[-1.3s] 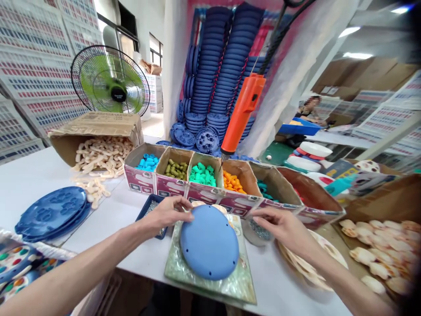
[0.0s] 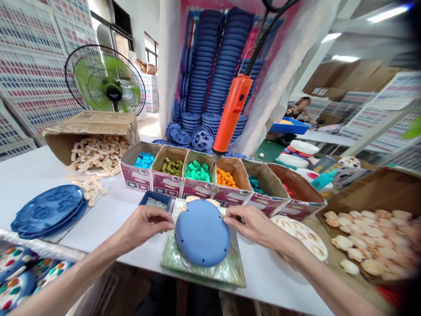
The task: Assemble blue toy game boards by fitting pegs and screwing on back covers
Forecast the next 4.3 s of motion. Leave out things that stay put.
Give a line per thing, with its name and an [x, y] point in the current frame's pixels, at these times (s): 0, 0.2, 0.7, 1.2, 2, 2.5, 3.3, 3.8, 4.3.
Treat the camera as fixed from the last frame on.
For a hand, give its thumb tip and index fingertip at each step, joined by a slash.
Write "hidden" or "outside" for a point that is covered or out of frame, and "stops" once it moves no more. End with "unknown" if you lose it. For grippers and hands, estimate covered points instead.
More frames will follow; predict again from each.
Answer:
left hand: [173, 225]/[172, 227] [176, 234]/[175, 237] [176, 244]/[177, 249] [184, 242]/[183, 245] [151, 218]/[152, 225] [154, 211]/[155, 214] [196, 264]/[200, 270] [205, 264]/[208, 253] [223, 271]/[226, 235]
right hand: [224, 218]/[232, 227] [221, 216]/[233, 224] [217, 217]/[228, 221] [217, 223]/[230, 221] [253, 218]/[249, 222] [252, 216]/[252, 221] [226, 247]/[230, 247] [233, 244]/[233, 240] [208, 124]/[227, 100]

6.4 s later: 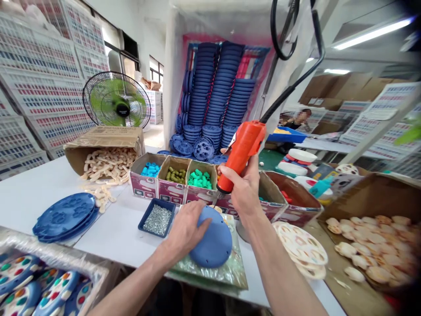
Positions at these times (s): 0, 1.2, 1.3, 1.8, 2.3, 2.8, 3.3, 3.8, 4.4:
orange electric screwdriver: [241, 156] [226, 155] [225, 154] [231, 152] [242, 151] [249, 151] [241, 153] [223, 162] [224, 163]
left hand: [209, 221]/[209, 208] [181, 212]/[186, 211] [183, 211]/[188, 212] [184, 209]/[187, 213] [203, 199]/[206, 203] [210, 206]/[211, 208] [217, 260]/[221, 223] [219, 272]/[224, 235] [220, 272]/[223, 235]
right hand: [221, 166]/[236, 150] [214, 166]/[228, 149] [213, 166]/[228, 149] [217, 165]/[232, 147] [225, 164]/[240, 144] [229, 165]/[243, 147] [222, 166]/[235, 151] [211, 173]/[222, 157] [213, 174]/[223, 160]

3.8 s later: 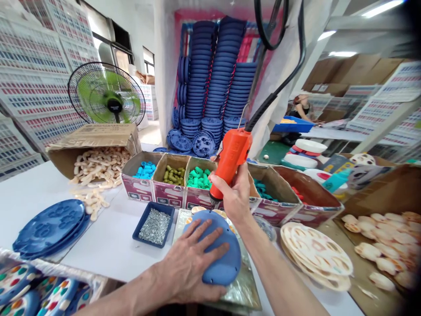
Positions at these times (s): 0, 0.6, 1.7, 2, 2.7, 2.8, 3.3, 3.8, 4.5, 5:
orange electric screwdriver: [230, 164] [230, 165] [232, 167] [211, 177] [329, 211] [322, 216] [286, 223] [260, 236] [251, 194] [217, 215]
left hand: [227, 296]/[231, 248] [227, 297]/[230, 248] [230, 299]/[230, 250] [230, 299]/[230, 253] [226, 297]/[231, 251] [225, 297]/[231, 251] [226, 299]/[231, 249] [227, 295]/[228, 252] [231, 295]/[230, 263] [228, 300]/[231, 286]
right hand: [213, 176]/[226, 156] [215, 178]/[228, 159] [206, 188]/[225, 161] [189, 197]/[201, 172] [274, 241]/[301, 203] [269, 249]/[291, 213] [259, 258]/[273, 224] [216, 278]/[228, 250] [197, 243]/[228, 195] [177, 251]/[196, 216]

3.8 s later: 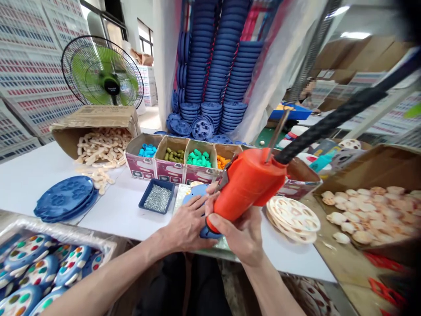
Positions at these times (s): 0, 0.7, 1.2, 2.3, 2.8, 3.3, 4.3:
blue round toy game board with colored pegs and back cover: [203, 211] [203, 211] [203, 211] [176, 188] [168, 205] [162, 201] [139, 214]
orange electric screwdriver: [245, 188] [239, 148] [212, 175] [244, 107] stops
left hand: [217, 241]/[220, 213] [220, 241]/[221, 220] [218, 247]/[221, 239] [167, 207]/[164, 189] [157, 230]/[153, 205] [156, 209]/[157, 193] [108, 211]/[130, 202]
right hand: [209, 215]/[219, 195] [196, 183]/[220, 147] [179, 199]/[194, 175] [224, 164]/[230, 148] [180, 212]/[187, 183] [173, 211]/[183, 180] [146, 214]/[147, 202]

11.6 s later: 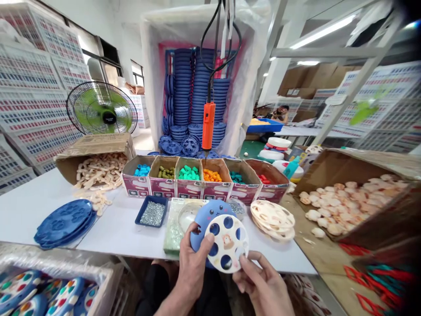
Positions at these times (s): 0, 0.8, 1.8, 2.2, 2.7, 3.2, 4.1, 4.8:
blue toy front shell with holes: [213, 233] [204, 228] [205, 258] [204, 265] [200, 238] [209, 220] [199, 224] [199, 224]
cream face plate with six holes: [226, 243] [205, 231] [206, 265] [206, 275] [198, 239] hidden hidden hidden
right hand: [241, 255]/[242, 258] [220, 244]/[234, 241] [221, 242]/[220, 228] [211, 240]/[214, 232] [208, 256]/[214, 226] [211, 243]/[208, 219] [255, 170]/[256, 167] [276, 166]/[273, 165]

